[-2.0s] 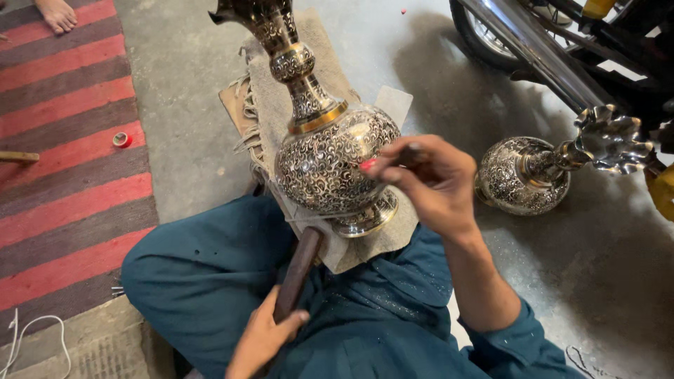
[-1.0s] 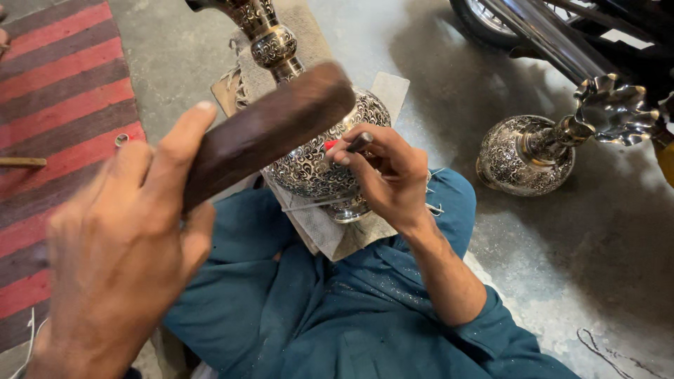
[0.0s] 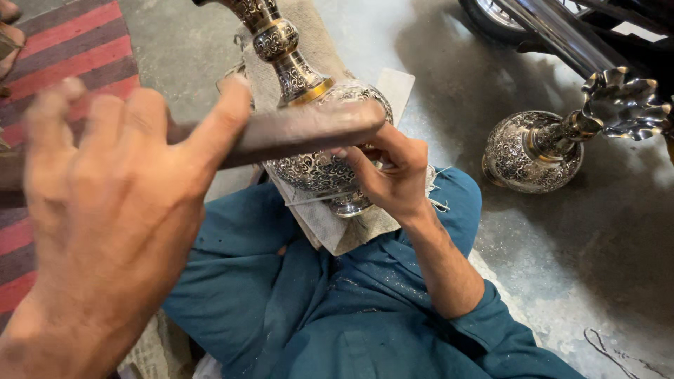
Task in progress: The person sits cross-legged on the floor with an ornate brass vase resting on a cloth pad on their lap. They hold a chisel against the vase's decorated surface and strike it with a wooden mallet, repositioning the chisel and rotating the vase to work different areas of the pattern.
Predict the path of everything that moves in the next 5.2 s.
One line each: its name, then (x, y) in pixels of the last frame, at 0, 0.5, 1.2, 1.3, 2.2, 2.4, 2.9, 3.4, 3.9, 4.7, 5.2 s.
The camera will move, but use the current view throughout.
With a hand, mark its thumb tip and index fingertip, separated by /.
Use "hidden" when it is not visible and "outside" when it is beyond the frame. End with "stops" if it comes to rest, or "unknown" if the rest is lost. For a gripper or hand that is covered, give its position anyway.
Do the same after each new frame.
dark wooden mallet stick: (226, 142) (228, 144) (238, 144) (235, 153) (230, 162) (231, 163) (221, 163) (217, 163) (217, 168) (207, 164) (202, 244)
metal chisel with red tape: hidden hidden (351, 148) hidden hidden hidden hidden hidden hidden (321, 151) (370, 120)
left hand: (181, 141)/(231, 77) (186, 145)/(220, 75) (198, 167)/(226, 84) (185, 149)/(233, 89) (193, 162)/(226, 108) (194, 164)/(220, 112) (201, 172)/(201, 103) (188, 177)/(198, 111) (171, 172)/(194, 118) (166, 170)/(184, 123) (277, 229)/(237, 211)
right hand: (343, 148)/(343, 133) (337, 151)/(336, 134) (338, 150)/(342, 141) (341, 151)/(342, 134) (343, 152)/(342, 142) (340, 153)/(341, 144) (341, 157)/(336, 142) (335, 157)/(332, 152) (325, 159)/(318, 153) (327, 161)/(316, 141) (368, 134)/(370, 105)

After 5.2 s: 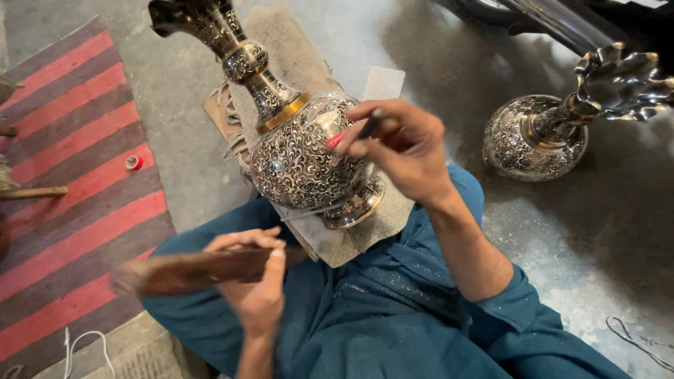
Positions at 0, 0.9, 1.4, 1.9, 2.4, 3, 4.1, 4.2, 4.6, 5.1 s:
dark wooden mallet stick: (205, 268) (217, 252) (207, 223) (217, 221) (200, 218) (190, 221) (219, 190) (214, 189) stops
metal chisel with red tape: (356, 131) (310, 170) (307, 169) (304, 168) (301, 168) (320, 154) (321, 160) (320, 160) (317, 162) (313, 164)
left hand: (279, 245)/(237, 232) (236, 267)/(182, 234) (201, 237)/(167, 193) (189, 233)/(184, 185) (176, 238)/(153, 195) (207, 251)/(145, 192) (168, 211)/(174, 144) (160, 212)/(177, 139) (162, 198)/(172, 143) (156, 201)/(176, 146)
right hand: (356, 145)/(354, 116) (317, 182)/(300, 164) (321, 178)/(302, 161) (316, 181)/(303, 171) (315, 181)/(289, 163) (322, 166)/(316, 148) (322, 171)/(311, 154) (323, 171)/(312, 154) (321, 173)/(312, 164) (321, 172)/(311, 164)

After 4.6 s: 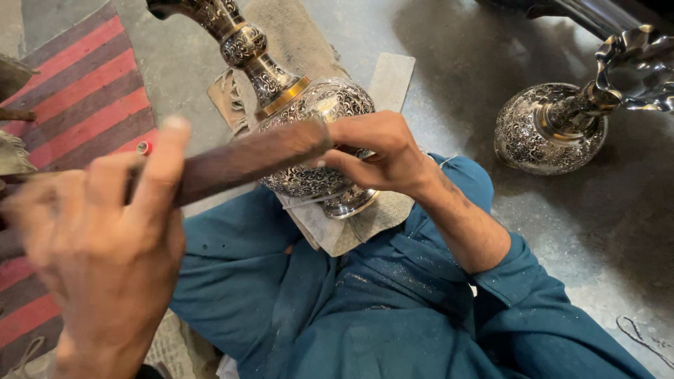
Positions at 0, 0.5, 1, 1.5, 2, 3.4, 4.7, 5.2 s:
dark wooden mallet stick: (200, 176) (198, 176) (189, 174) (163, 179) (132, 189) (290, 266) (234, 216) (134, 104)
metal chisel with red tape: (316, 150) (312, 152) (307, 155) (301, 152) (300, 155) (440, 169) (347, 147) (349, 148)
ornate engraved brass vase: (292, 111) (292, 111) (292, 111) (292, 111) (292, 111) (296, 112) (258, 145) (258, 145)
left hand: (158, 182)/(164, 127) (153, 185)/(168, 130) (159, 196)/(149, 139) (161, 185)/(121, 132) (172, 199)/(126, 143) (290, 78)/(259, 37) (265, 253)/(255, 232) (171, 131)/(198, 50)
right hand: (320, 161)/(310, 152) (320, 160)/(310, 151) (315, 163)/(303, 152) (312, 163)/(296, 146) (311, 163)/(292, 147) (436, 172)/(440, 161) (339, 157)/(345, 138) (339, 157)/(350, 137)

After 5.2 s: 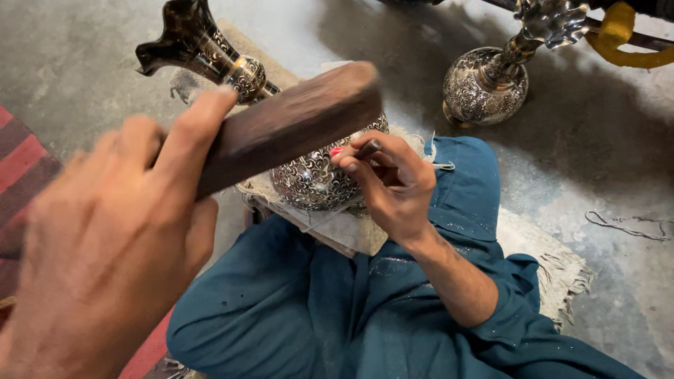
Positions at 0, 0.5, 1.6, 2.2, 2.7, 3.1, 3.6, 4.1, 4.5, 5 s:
dark wooden mallet stick: (242, 147) (289, 133) (275, 124) (259, 137) (261, 140) (256, 120) (259, 149) (249, 167) (223, 201) (225, 174)
metal chisel with red tape: (357, 149) (359, 150) (358, 148) (353, 152) (348, 154) (345, 156) (355, 158) (375, 142) (356, 142) (341, 147)
left hand: (194, 188)/(217, 93) (228, 152)/(276, 57) (215, 162)/(251, 69) (200, 152)/(245, 70) (183, 146)/(242, 85) (186, 144)/(240, 89) (211, 192)/(225, 101) (186, 178)/(232, 106) (247, 237)/(210, 181) (219, 219)/(200, 140)
right hand: (349, 162)/(355, 139) (347, 161)/(356, 143) (349, 159)/(357, 132) (344, 161)/(351, 145) (343, 164)/(345, 141) (340, 164)/(340, 142) (348, 167)/(353, 144) (365, 147)/(364, 130) (353, 156)/(346, 129) (336, 163)/(335, 140)

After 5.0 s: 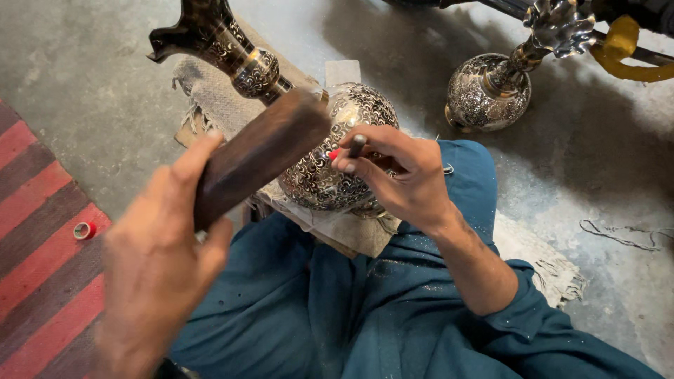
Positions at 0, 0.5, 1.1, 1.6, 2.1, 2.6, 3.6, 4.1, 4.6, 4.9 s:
dark wooden mallet stick: (240, 171) (240, 154) (217, 163) (204, 116) (213, 108) (227, 145) (222, 138) (185, 121) (208, 141) (216, 152)
metal chisel with red tape: (350, 147) (349, 152) (338, 136) (338, 138) (335, 137) (336, 137) (330, 137) (325, 138) (334, 128) (336, 137)
left hand: (222, 216)/(207, 134) (190, 173)/(225, 90) (233, 215)/(191, 140) (212, 183)/(166, 83) (207, 190)/(193, 94) (203, 176)/(196, 100) (205, 176)/(186, 97) (194, 165)/(152, 93) (192, 183)/(179, 116) (212, 205)/(180, 140)
right hand: (344, 163)/(344, 139) (342, 164)/(342, 139) (340, 153)/(330, 126) (337, 155)/(330, 133) (336, 154)/(328, 130) (338, 153)/(329, 125) (331, 154)/(318, 129) (330, 152)/(314, 121) (333, 142)/(315, 116) (339, 150)/(327, 125)

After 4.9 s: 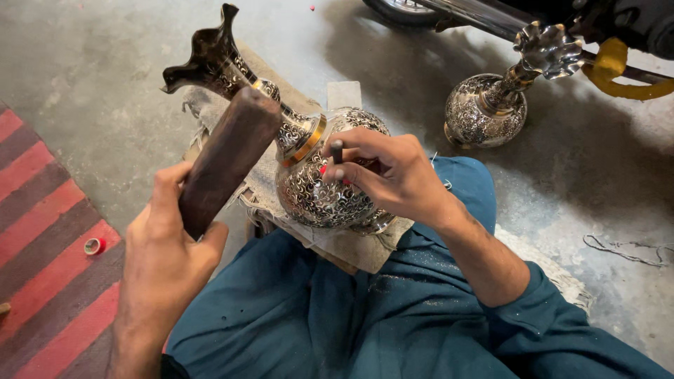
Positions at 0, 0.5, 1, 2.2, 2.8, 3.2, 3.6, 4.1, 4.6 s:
dark wooden mallet stick: (221, 172) (229, 172) (216, 153) (224, 172) (211, 203) (225, 173) (241, 164) (233, 160) (221, 154)
left hand: (216, 222)/(188, 162) (214, 199)/(209, 125) (211, 192)/(194, 117) (204, 201)/(204, 130) (237, 244)/(202, 202) (208, 227)/(186, 151) (209, 196)/(227, 112) (199, 190)/(221, 107) (209, 187)/(201, 104)
right hand: (338, 169)/(326, 145) (338, 172)/(327, 146) (333, 174)/(326, 145) (332, 174)/(319, 150) (347, 174)/(340, 155) (342, 177)/(338, 154) (339, 179)/(336, 157) (338, 178)/(336, 157) (341, 175)/(335, 150)

